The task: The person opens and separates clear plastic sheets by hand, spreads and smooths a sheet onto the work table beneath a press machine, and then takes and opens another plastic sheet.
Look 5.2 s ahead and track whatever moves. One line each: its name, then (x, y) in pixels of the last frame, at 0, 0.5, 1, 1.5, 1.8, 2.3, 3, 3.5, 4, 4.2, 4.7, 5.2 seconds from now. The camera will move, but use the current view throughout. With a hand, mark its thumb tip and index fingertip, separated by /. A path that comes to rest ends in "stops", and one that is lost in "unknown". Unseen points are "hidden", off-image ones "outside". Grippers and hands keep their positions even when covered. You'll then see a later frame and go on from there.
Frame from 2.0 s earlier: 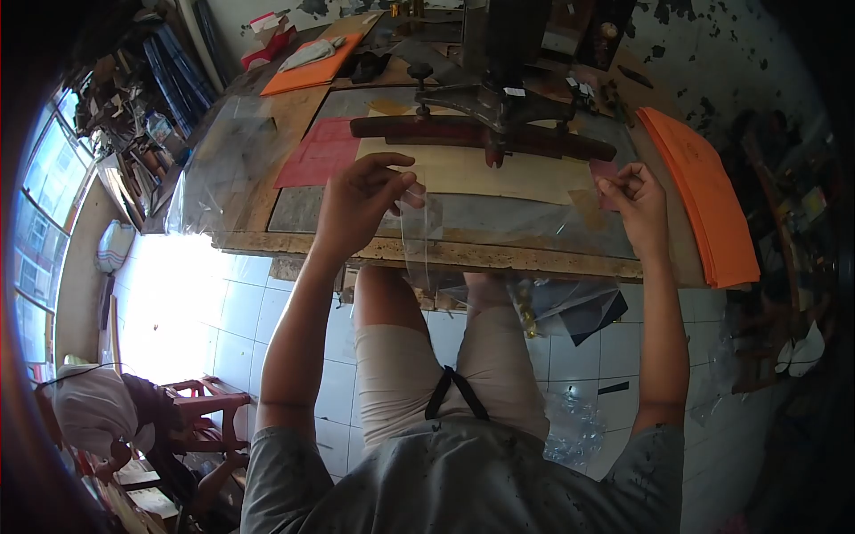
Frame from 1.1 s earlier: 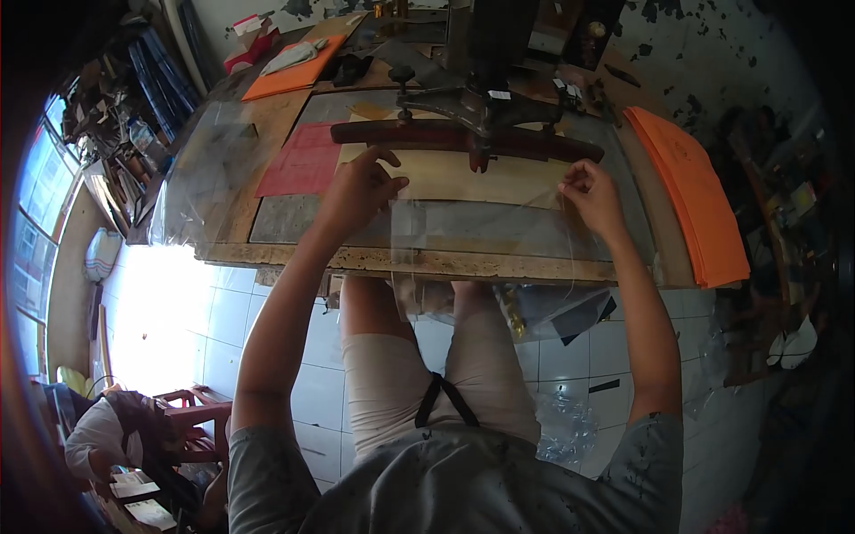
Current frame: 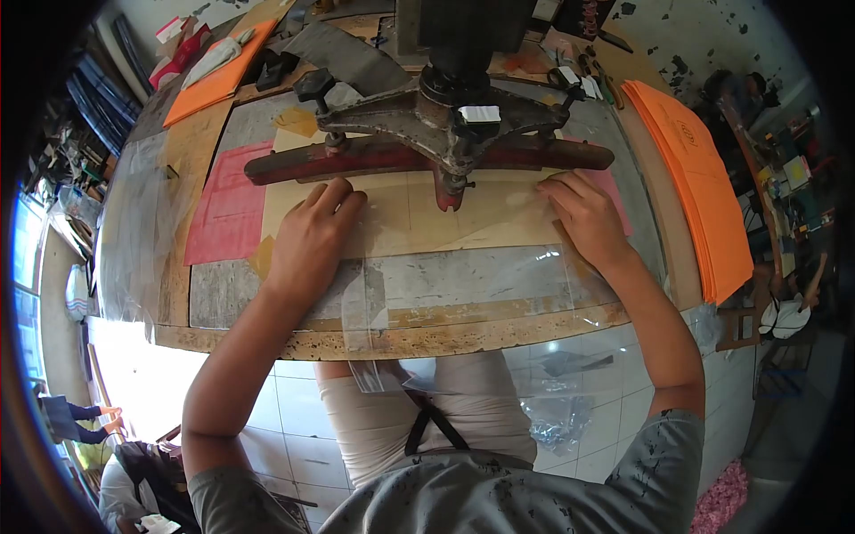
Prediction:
left hand: (346, 222)/(357, 199) (359, 268)/(356, 225) (356, 256)/(352, 214) (348, 248)/(345, 202) (345, 246)/(346, 197) (345, 247)/(344, 195) (349, 250)/(341, 198) (348, 251)/(342, 196) (348, 250)/(346, 194) (346, 250)/(349, 192) (347, 249)/(350, 192) (354, 245)/(349, 197)
right hand: (556, 201)/(546, 191) (550, 243)/(556, 197) (547, 231)/(551, 186) (541, 226)/(548, 185) stops

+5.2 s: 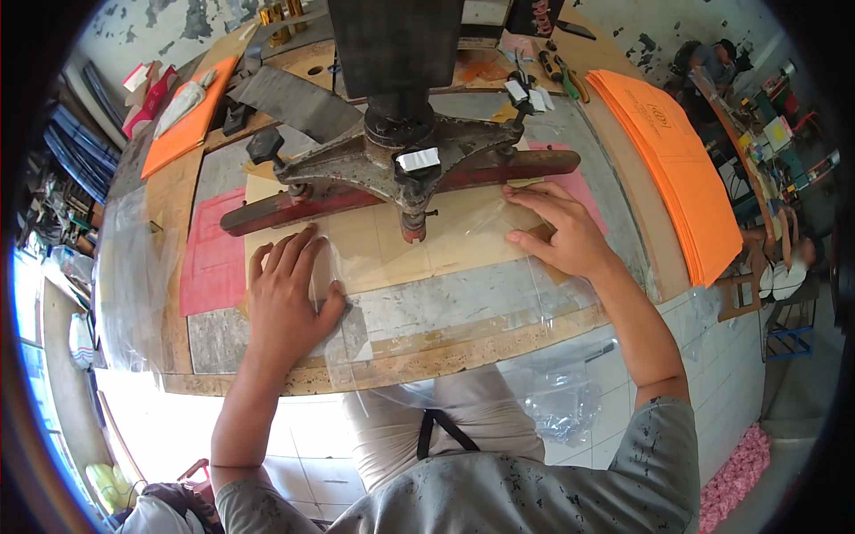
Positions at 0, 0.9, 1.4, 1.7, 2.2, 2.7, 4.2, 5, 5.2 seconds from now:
left hand: (330, 286)/(319, 241) (280, 401)/(252, 383) (292, 360)/(250, 376) (297, 359)/(248, 381) stops
right hand: (513, 238)/(514, 197) (622, 319)/(624, 295) (602, 326)/(630, 299) (599, 328)/(628, 301) (589, 319)/(627, 303) (578, 316)/(631, 307) (576, 310)/(631, 308) stops

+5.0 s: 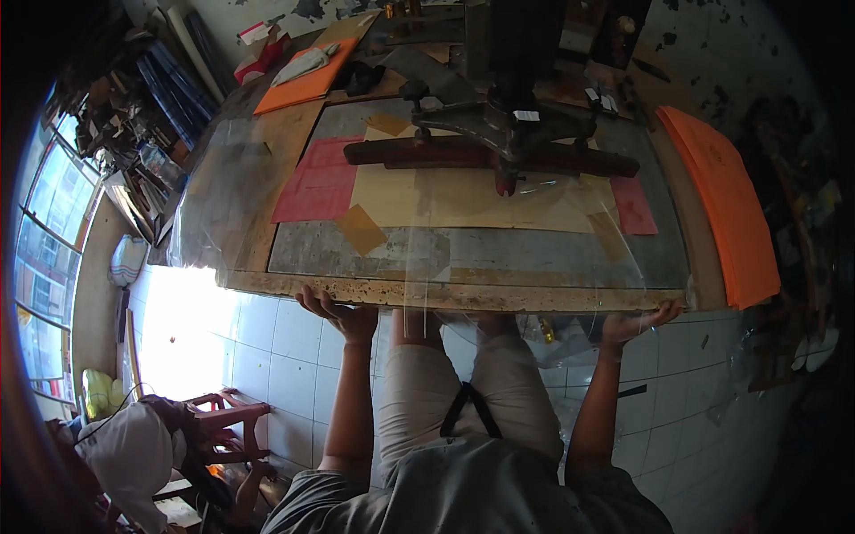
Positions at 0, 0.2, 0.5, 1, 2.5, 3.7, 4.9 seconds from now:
clear plastic sheet: (518, 247) (518, 247) (518, 247) (518, 247) (518, 247) (515, 273) (499, 256)
left hand: (374, 285)/(319, 288) (372, 284)/(321, 288) (373, 284)/(321, 289) (372, 284)/(322, 289) (365, 290)/(326, 285) (345, 307)/(325, 291) (397, 216)/(379, 190)
right hand: (621, 295)/(670, 302) (622, 295)/(670, 303) (621, 296)/(670, 302) (621, 295)/(670, 302) (688, 312)/(686, 295) (625, 315)/(627, 305) (610, 259)/(612, 251)

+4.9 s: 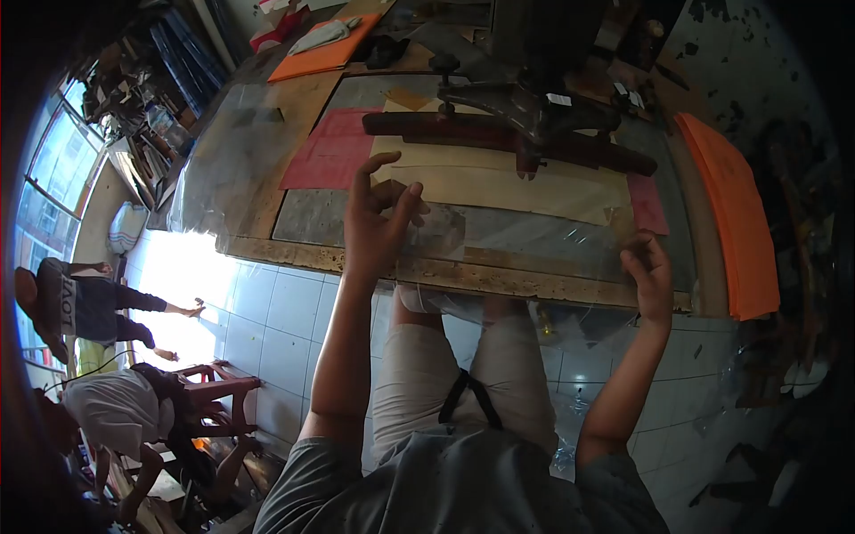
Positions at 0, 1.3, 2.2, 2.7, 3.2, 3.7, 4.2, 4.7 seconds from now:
clear plastic sheet: (514, 240) (521, 250) (523, 255) (527, 260) stops
left hand: (417, 188)/(399, 160) (415, 185)/(408, 163) (561, 251)/(572, 204) (596, 255)/(601, 205) (588, 234)/(596, 201) (582, 239)/(602, 211) (576, 231)/(592, 208) (556, 231)/(571, 211)
right hand: (624, 254)/(627, 247) (624, 256)/(629, 252) (615, 264)/(618, 255) (614, 270)/(618, 260) stops

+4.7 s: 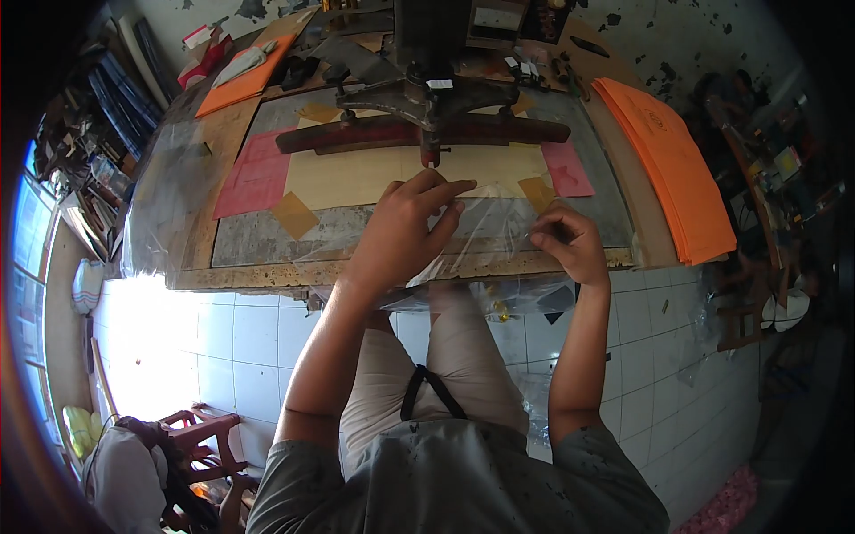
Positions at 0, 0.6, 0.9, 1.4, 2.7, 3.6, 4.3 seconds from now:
left hand: (456, 208)/(469, 187) (411, 220)/(425, 200) (392, 228)/(402, 207) (348, 246)/(348, 220) (399, 253)/(391, 210) (386, 245)/(376, 218) (435, 229)/(434, 200)

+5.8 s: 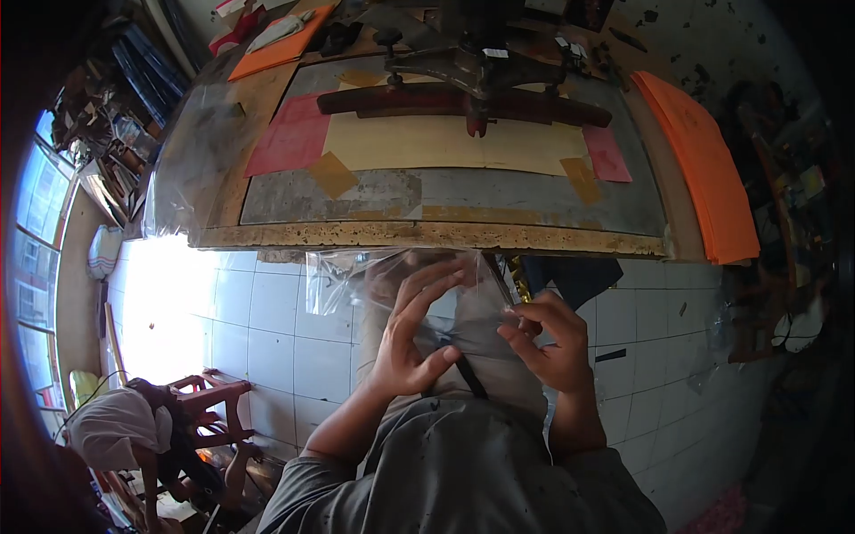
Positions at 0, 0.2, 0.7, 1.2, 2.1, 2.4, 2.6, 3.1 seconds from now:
clear plastic sheet: (425, 304) (424, 308) (437, 331) (451, 335) (456, 329) (451, 314) (457, 314) (459, 316)
left hand: (468, 349)/(454, 270) (416, 289)/(449, 283) (385, 304)/(407, 301) (397, 303)/(418, 296) (399, 301)/(432, 285) (446, 339)/(423, 247) (432, 326)/(432, 263) (424, 316)/(443, 277)
right hand: (501, 333)/(509, 312) (483, 358)/(490, 328) (489, 370)/(473, 346) (506, 357)/(494, 350) (534, 319)/(525, 320) (548, 314)/(531, 320) (555, 313)/(543, 318) (557, 317)/(546, 319)

